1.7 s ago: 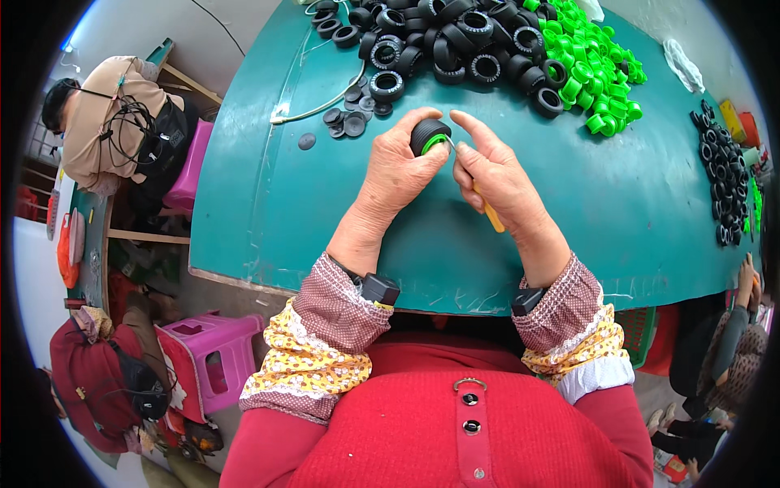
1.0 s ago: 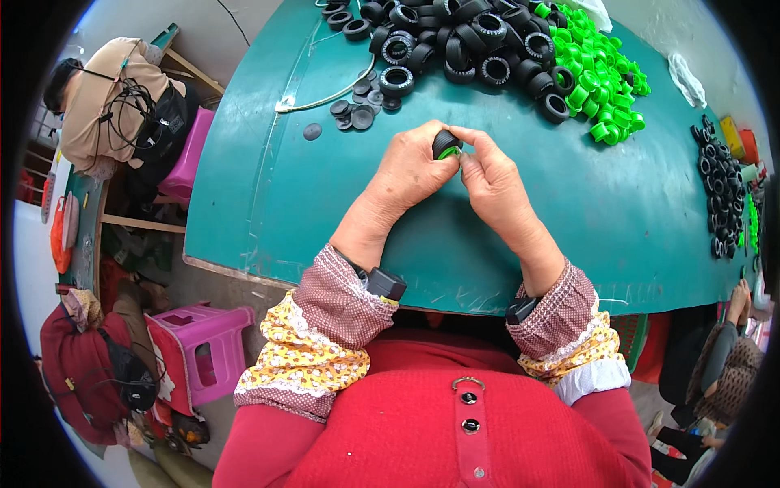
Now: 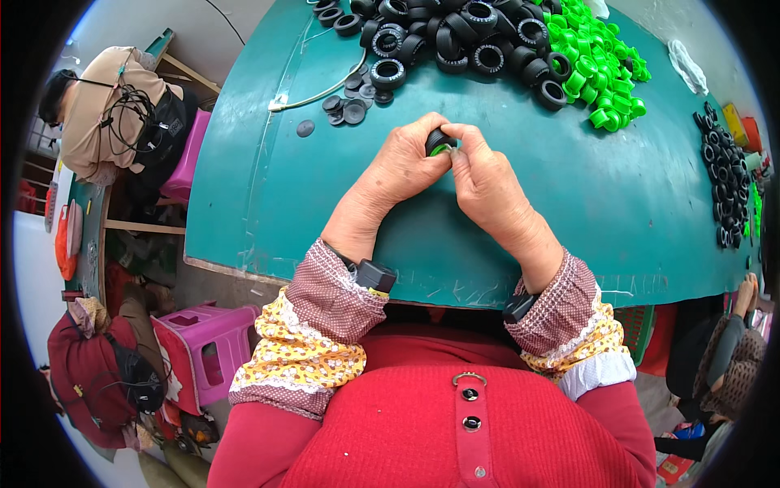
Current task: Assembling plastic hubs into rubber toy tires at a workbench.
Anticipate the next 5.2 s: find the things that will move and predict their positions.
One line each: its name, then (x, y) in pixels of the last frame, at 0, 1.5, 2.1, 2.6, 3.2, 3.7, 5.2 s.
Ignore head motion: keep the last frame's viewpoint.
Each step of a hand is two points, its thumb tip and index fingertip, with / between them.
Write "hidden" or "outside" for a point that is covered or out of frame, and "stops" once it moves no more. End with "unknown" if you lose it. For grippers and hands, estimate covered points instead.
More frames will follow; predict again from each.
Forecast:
black toy tire with green hub: (440, 143) (444, 141) (444, 136) (409, 115) (445, 120) (446, 127) (455, 130)
yellow-handled screwdriver: (562, 161) hidden hidden (548, 131) (552, 136) stops
left hand: (450, 152)/(449, 133) (450, 150)/(446, 135) (449, 145)/(447, 122) (381, 89)/(419, 110) (450, 121)/(448, 111) (461, 135)/(464, 128) (471, 140)/(469, 142)
right hand: (458, 151)/(451, 130) (456, 154)/(452, 135) (459, 150)/(455, 128) (537, 129)/(537, 114) (469, 108)/(458, 113) (467, 109)/(445, 118) (478, 106)/(456, 125)

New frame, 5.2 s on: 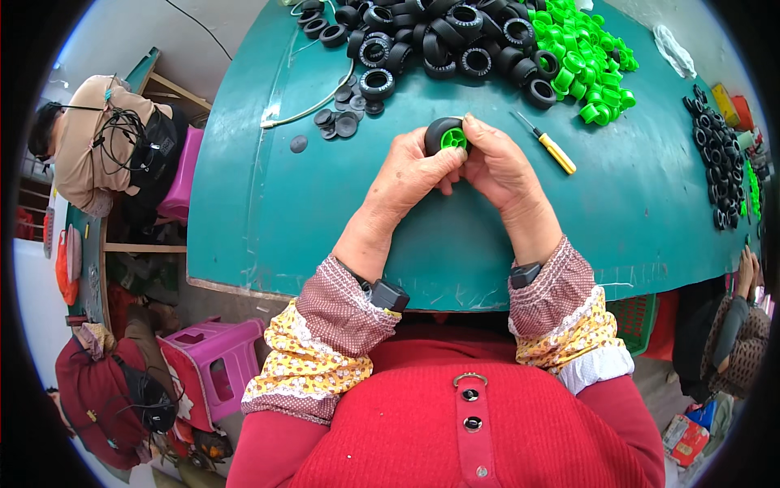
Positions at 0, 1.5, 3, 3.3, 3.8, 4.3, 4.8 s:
black toy tire with green hub: (448, 138) (434, 134) (450, 148) (453, 146) (431, 143) (431, 128) (444, 144)
left hand: (465, 147)/(463, 148) (428, 122)/(454, 135) (472, 162)/(468, 161) (476, 157)/(472, 156) (416, 110)/(443, 122) (427, 115)/(430, 125) (449, 128)/(450, 119)
right hand: (469, 113)/(449, 133) (461, 124)/(431, 116) (460, 120)/(437, 133) (465, 119)/(439, 130) (426, 170)/(431, 119) (455, 127)/(443, 120) (459, 122)/(450, 129)

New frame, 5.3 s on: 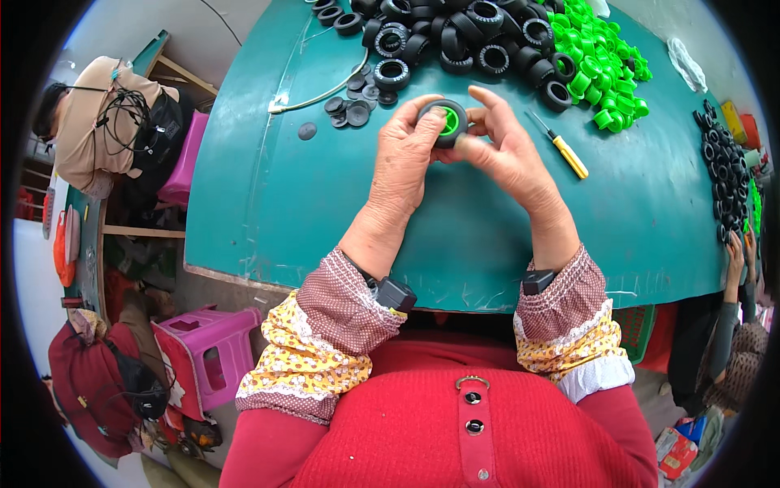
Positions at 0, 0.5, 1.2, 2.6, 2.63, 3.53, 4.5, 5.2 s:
black toy tire with green hub: (442, 123) (452, 143) (445, 146) (469, 143) (469, 142) (457, 135) (473, 170) (455, 142)
left hand: (439, 110)/(444, 99) (441, 112)/(462, 122) (447, 123)/(455, 122) (430, 107)/(463, 120) (431, 108)/(461, 120) (438, 116)/(456, 119) (479, 142)/(496, 143) (443, 115)/(462, 118)
right hand: (457, 137)/(469, 94) (437, 176)/(442, 116) (435, 173)/(442, 114) (448, 174)/(455, 125) (446, 174)/(453, 124) (438, 164)/(456, 109) (474, 208)/(445, 154) (438, 174)/(445, 124)

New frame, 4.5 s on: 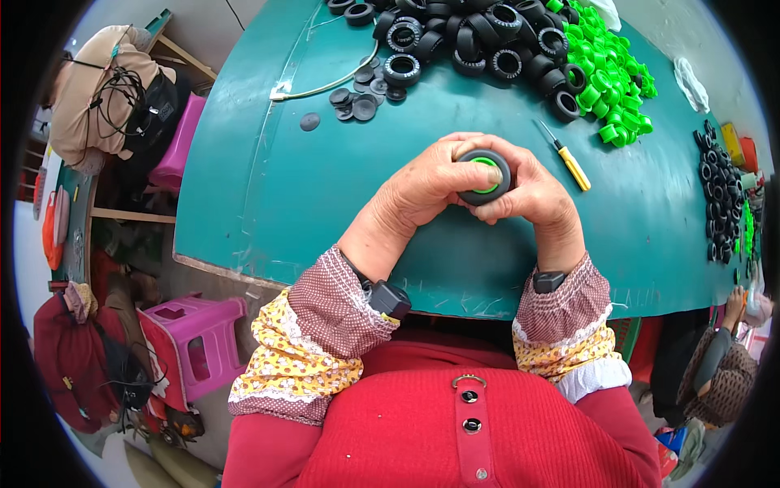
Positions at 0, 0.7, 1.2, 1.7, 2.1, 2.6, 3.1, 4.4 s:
black toy tire with green hub: (483, 177) (466, 146) (471, 140) (474, 150) (456, 136) (474, 160) (473, 233) (483, 167)
left hand: (492, 149)/(507, 151) (457, 118)/(473, 122) (462, 120)/(476, 120) (465, 127)/(482, 131) (458, 125)/(473, 124) (461, 133)/(477, 144) (451, 175)/(491, 191) (466, 117)/(498, 140)
right hand: (481, 215)/(455, 157) (447, 177)/(457, 127) (455, 167)/(462, 114) (453, 179)/(464, 129) (452, 161)/(464, 127) (454, 192)/(465, 134) (461, 275)/(478, 210) (474, 206)/(485, 141)

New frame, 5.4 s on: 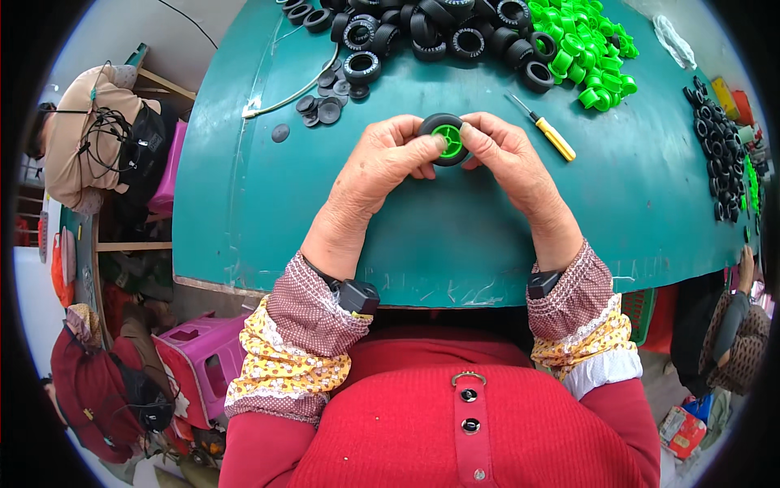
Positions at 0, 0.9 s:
left hand: (443, 139)/(441, 138) (416, 103)/(439, 123)
right hand: (462, 130)/(447, 130) (440, 152)/(450, 105)

